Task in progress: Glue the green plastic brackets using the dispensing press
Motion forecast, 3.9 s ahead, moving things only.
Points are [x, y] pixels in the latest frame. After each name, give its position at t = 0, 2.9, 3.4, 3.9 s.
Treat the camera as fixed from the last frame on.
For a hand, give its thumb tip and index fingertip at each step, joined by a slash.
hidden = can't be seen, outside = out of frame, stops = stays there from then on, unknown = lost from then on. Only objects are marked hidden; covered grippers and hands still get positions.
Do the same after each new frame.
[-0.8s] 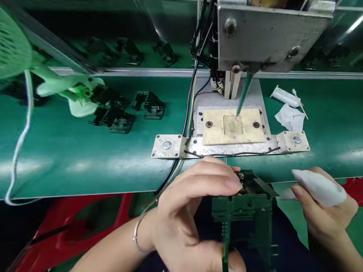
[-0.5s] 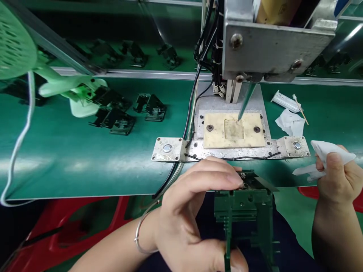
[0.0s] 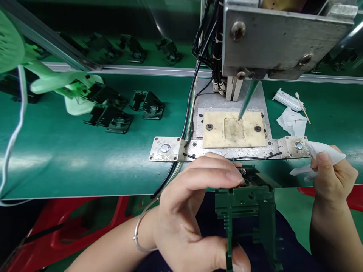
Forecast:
green plastic bracket: [247, 215] hidden [289, 263] [280, 234]
white wipe: [292, 122] hidden hidden [249, 230]

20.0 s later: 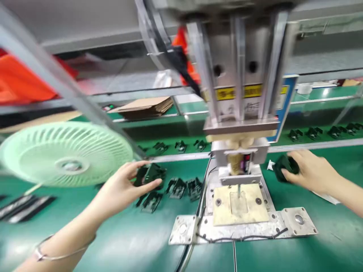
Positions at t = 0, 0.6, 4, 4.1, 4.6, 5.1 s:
green plastic bracket: [285, 168] [133, 241] hidden hidden hidden hidden
crumpled white wipe: [328, 198] hidden outside outside outside [327, 220]
right hand: [279, 168]/[285, 163] [124, 260]/[143, 228] outside outside outside [355, 200]/[351, 203]

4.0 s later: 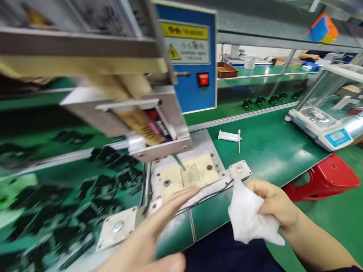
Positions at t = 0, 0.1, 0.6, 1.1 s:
crumpled white wipe: [250, 215] [227, 233] [218, 244] [253, 166]
left hand: [195, 267]/[207, 192] [208, 262]/[216, 197] [196, 254]/[204, 254] [187, 226]/[187, 237]
right hand: [253, 207]/[247, 203] [234, 229]/[232, 233] [220, 234]/[217, 223] [267, 146]/[266, 149]

